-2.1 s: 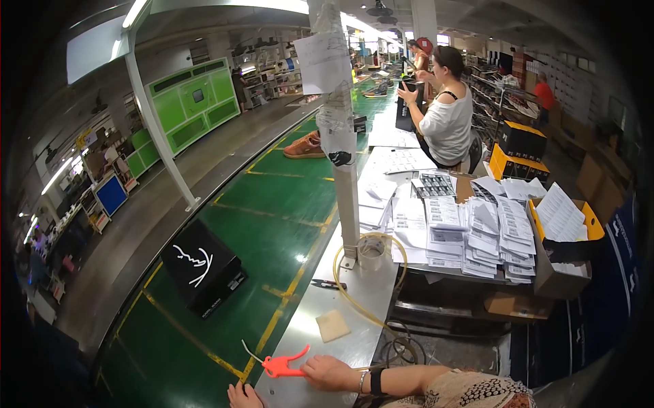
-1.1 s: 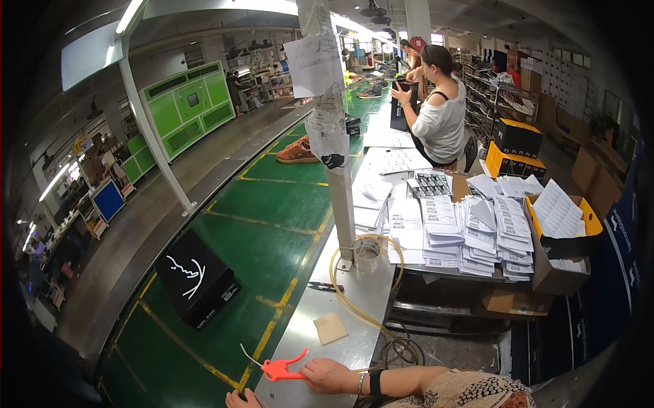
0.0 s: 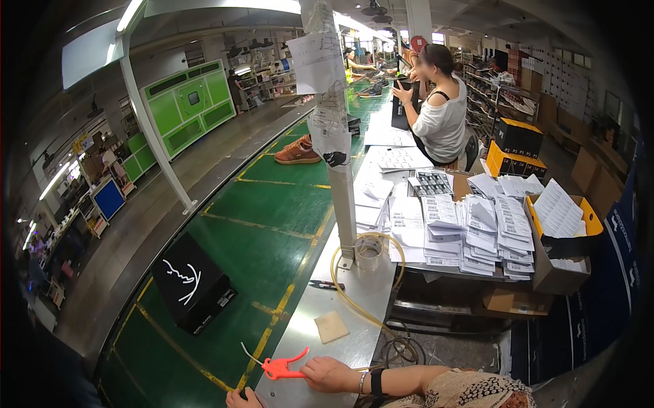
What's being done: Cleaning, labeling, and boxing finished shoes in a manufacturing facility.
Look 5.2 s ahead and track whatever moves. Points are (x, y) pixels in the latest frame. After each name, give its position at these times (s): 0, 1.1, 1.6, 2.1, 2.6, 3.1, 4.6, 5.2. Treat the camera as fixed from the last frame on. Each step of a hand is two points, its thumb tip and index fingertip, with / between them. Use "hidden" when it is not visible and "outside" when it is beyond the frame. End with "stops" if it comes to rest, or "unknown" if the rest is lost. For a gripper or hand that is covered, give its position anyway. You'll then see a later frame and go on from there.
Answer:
red air blow gun: (279, 368) hidden hidden (283, 356) (285, 352) (286, 348) hidden (294, 329)
left hand: (248, 389)/(240, 389) (248, 385)/(240, 384) (250, 383)/(241, 384) (252, 378)/(243, 381) (253, 374)/(244, 377) (254, 370)/(246, 373) (260, 357)/(252, 360) (262, 353)/(254, 356)

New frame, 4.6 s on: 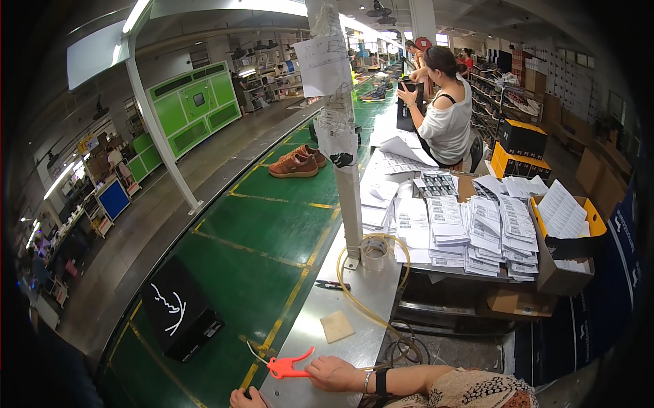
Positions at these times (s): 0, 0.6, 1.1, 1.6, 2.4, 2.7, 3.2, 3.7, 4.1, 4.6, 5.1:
red air blow gun: hidden (286, 363) (288, 358) (289, 355) (292, 351) (292, 349) (293, 347) (295, 343) (296, 342) stops
left hand: (252, 388)/(245, 390) (254, 384)/(246, 386) (256, 380)/(248, 382) (258, 377)/(248, 379) (260, 373)/(252, 372) (260, 372)/(252, 372) (261, 370)/(253, 372) (262, 368)/(254, 370) (263, 366)/(255, 368) stops

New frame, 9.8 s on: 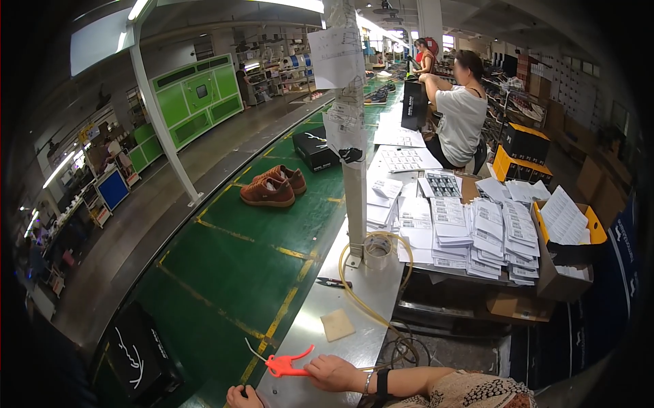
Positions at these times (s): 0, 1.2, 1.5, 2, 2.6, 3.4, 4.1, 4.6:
red air blow gun: (283, 365) (275, 391) (276, 389) (275, 388) (275, 384) stops
right hand: (312, 378)/(314, 372) (302, 403)/(297, 396) (304, 399)/(299, 392) (303, 398)/(300, 391) (303, 396)/(298, 388) (308, 389)/(303, 381) stops

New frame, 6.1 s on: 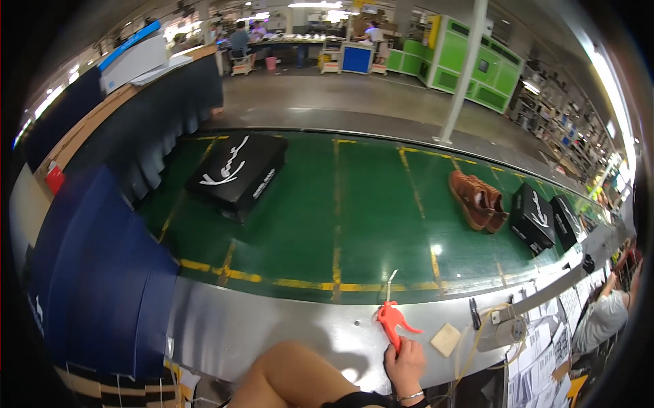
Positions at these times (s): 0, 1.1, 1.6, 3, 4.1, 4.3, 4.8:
red air blow gun: (390, 320) (384, 318) (386, 318) (382, 324) (390, 329) (406, 334) (434, 308)
pair of brown sneakers: (478, 201) (478, 201) (478, 201) (478, 201) (461, 211) (431, 226) (405, 235)
left hand: outside outside outside (460, 258)/(459, 243) (439, 243)/(439, 227) (391, 261)/(397, 244) (388, 255)/(374, 242)
right hand: (393, 347)/(400, 340) (388, 345)/(395, 339) (391, 345)/(397, 339) (383, 355)/(392, 339) (398, 356)/(406, 346) (409, 360)/(418, 337) (428, 328)/(432, 318)

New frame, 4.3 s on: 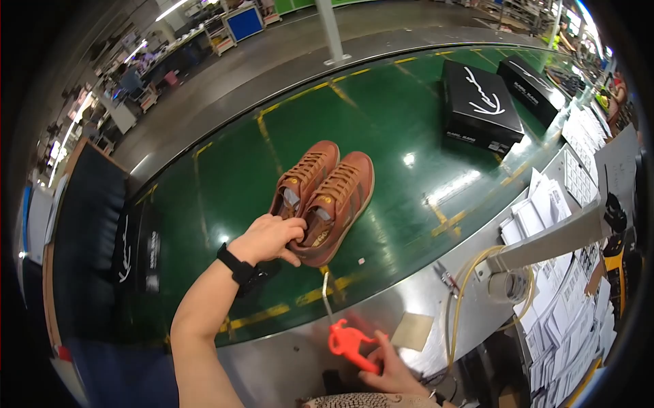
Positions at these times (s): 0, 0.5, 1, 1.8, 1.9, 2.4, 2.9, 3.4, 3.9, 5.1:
red air blow gun: (348, 344) (368, 309) (325, 346) (471, 183) (485, 165) (411, 171) (320, 298) (319, 294) hidden hidden
pair of brown sneakers: (323, 201) (297, 228) (270, 210) (254, 220) (254, 220) (254, 220) (254, 220) (254, 220) (254, 220) hidden
left hand: (297, 265)/(295, 241) (291, 258)/(273, 247) (259, 231)/(247, 231) (341, 317)/(335, 306) (348, 318)/(340, 305) (349, 315)/(340, 303) (350, 303)/(345, 294) (348, 300)/(339, 287) (311, 286)/(307, 278) (478, 388)/(480, 392)
right hand: (357, 375)/(369, 339) (365, 340)/(371, 320) (340, 362)/(343, 341) (456, 196)/(457, 202) (468, 173)/(469, 181) (399, 195)/(409, 189) (323, 319)/(333, 300) (323, 315)/(331, 295) (335, 361)/(346, 343) (326, 354)/(327, 340)

